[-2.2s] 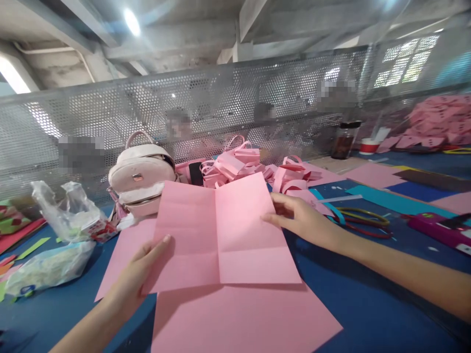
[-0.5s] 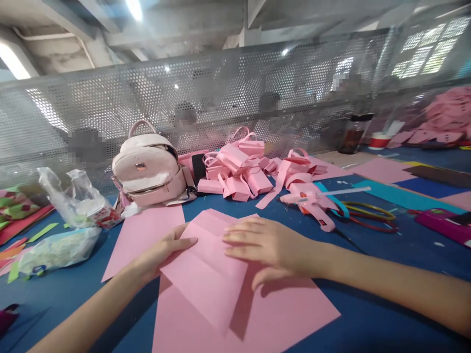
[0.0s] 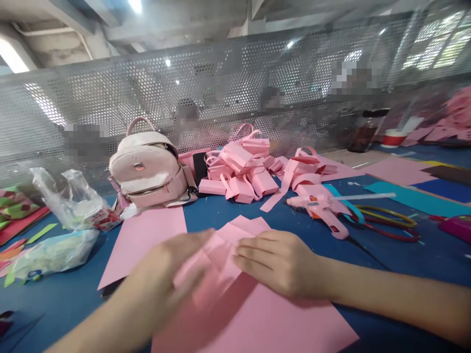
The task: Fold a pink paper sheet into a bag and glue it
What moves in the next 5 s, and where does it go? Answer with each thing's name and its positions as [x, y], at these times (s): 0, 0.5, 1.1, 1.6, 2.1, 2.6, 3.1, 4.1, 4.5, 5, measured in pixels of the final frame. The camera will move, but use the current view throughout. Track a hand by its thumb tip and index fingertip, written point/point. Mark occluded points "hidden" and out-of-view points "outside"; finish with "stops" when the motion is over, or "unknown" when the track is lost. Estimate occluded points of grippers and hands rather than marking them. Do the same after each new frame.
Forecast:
creased pink paper sheet: [219, 257] [224, 256] [220, 267] [228, 254] [234, 246] [233, 224] [228, 265] [221, 248] [222, 250] [222, 254]
left hand: [208, 262]/[213, 231] [217, 265]/[231, 264] [184, 246]/[189, 258] [222, 248]/[213, 246] [177, 250]/[193, 256] [207, 246]/[219, 232] [215, 301]/[223, 298] [201, 267]/[206, 282] [201, 268]/[200, 289] [203, 273]/[200, 291]
right hand: [249, 262]/[229, 267] [231, 258]/[223, 265] [246, 242]/[246, 251] [231, 240]/[229, 246] [278, 230]/[276, 239] [271, 228]/[256, 230] unknown

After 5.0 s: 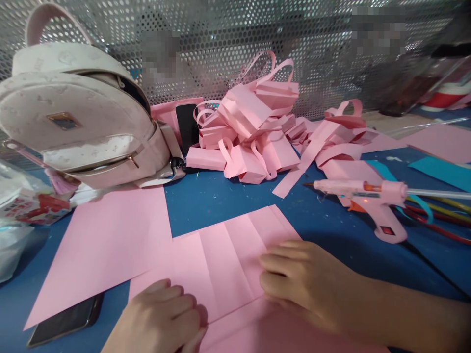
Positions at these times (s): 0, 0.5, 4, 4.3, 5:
creased pink paper sheet: [222, 272] [223, 272] [228, 287] [233, 288] [247, 291]
left hand: [194, 310]/[189, 339] [192, 306]/[196, 328] unknown
right hand: [270, 287]/[284, 301] [276, 288]/[282, 304] [294, 350]/[254, 318] unknown

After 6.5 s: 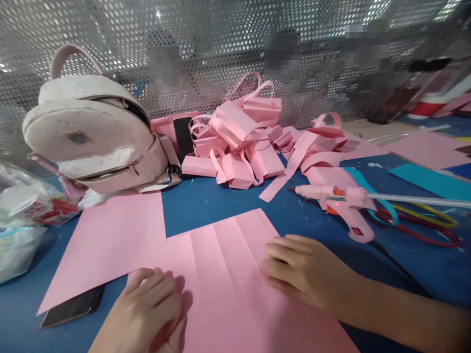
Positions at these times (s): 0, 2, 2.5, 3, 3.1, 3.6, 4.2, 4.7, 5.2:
creased pink paper sheet: [222, 265] [222, 276] [227, 281] [230, 351] [230, 349] [217, 348] [240, 339] [225, 322] [229, 317]
left hand: [176, 299]/[181, 314] outside/[187, 336] [172, 315]/[189, 296] [193, 251]/[199, 275] [192, 243]/[196, 257] [210, 284]/[170, 297] [172, 298]/[133, 321] [157, 299]/[164, 266] [163, 293]/[174, 264]
right hand: [265, 273]/[272, 278] [300, 295]/[285, 285] outside/[252, 346] [204, 260]/[204, 247] [202, 248]/[211, 248] [213, 256]/[202, 241] [244, 251]/[248, 256] [248, 241]/[253, 248] [261, 252]/[248, 241]

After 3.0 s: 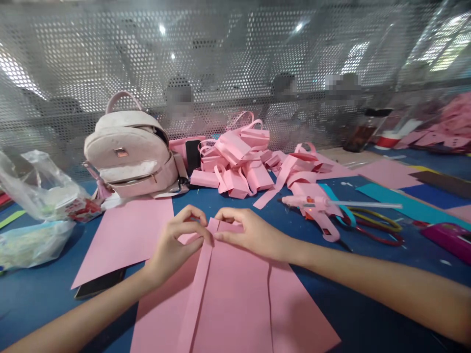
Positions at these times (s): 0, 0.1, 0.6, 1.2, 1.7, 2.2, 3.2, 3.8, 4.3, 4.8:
creased pink paper sheet: [230, 289] [230, 289] [220, 292] [236, 287] [226, 283] [228, 281] [217, 273] [213, 273] stops
left hand: [205, 231]/[209, 245] [205, 224]/[208, 234] [217, 251]/[187, 264] [191, 259]/[162, 278] [178, 265]/[179, 250] [183, 260]/[188, 248] [199, 266]/[207, 260] [197, 265]/[206, 257] [197, 259]/[206, 256] [197, 261]/[204, 261]
right hand: [213, 234]/[213, 228] [212, 228]/[217, 230] [218, 236]/[211, 225] [240, 233]/[243, 238] [242, 226]/[246, 234] [252, 237]/[243, 229] [219, 257]/[221, 269] [219, 261]/[218, 269] stops

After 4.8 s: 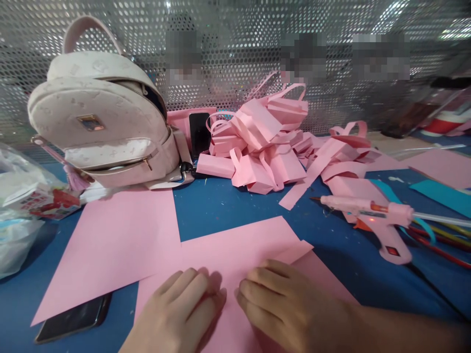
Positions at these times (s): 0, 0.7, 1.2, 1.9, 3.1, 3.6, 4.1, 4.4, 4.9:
creased pink paper sheet: [235, 319] [251, 341] outside outside outside outside outside outside outside
left hand: [214, 299]/[222, 295] [210, 329]/[227, 309] unknown
right hand: [249, 302]/[243, 306] [240, 323]/[235, 302] [236, 341]/[228, 317] [209, 352]/[192, 323] [306, 300]/[286, 277] [290, 291]/[288, 286] [271, 304]/[276, 305] outside [327, 340]/[334, 348]

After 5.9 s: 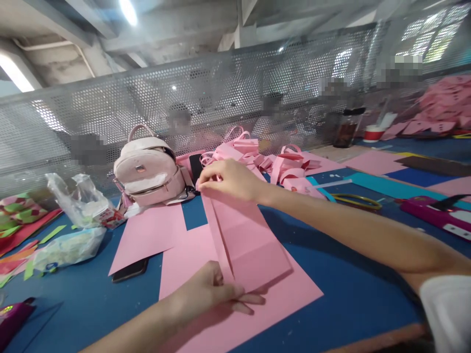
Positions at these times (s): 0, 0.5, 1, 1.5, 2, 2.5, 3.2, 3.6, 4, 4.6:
creased pink paper sheet: [244, 240] [202, 211] [223, 239] [221, 245] [223, 242] [224, 242] [222, 239] [222, 240] [222, 238] [226, 233]
left hand: [254, 283]/[246, 303] [230, 246]/[230, 256] [206, 269]/[197, 237] [203, 258]/[200, 268] [201, 257]/[200, 271] [204, 259]/[198, 273] [204, 260]/[202, 270] [198, 259]/[198, 271] [209, 263]/[230, 258] [244, 259]/[266, 244]
right hand: [202, 185]/[203, 190] [230, 199]/[234, 193] [240, 206]/[235, 205] [242, 231]/[247, 239] [249, 246]/[260, 254] [248, 246]/[262, 252] [250, 242]/[259, 245] [256, 239]/[258, 245] [253, 236]/[255, 243] [252, 217]/[253, 223]

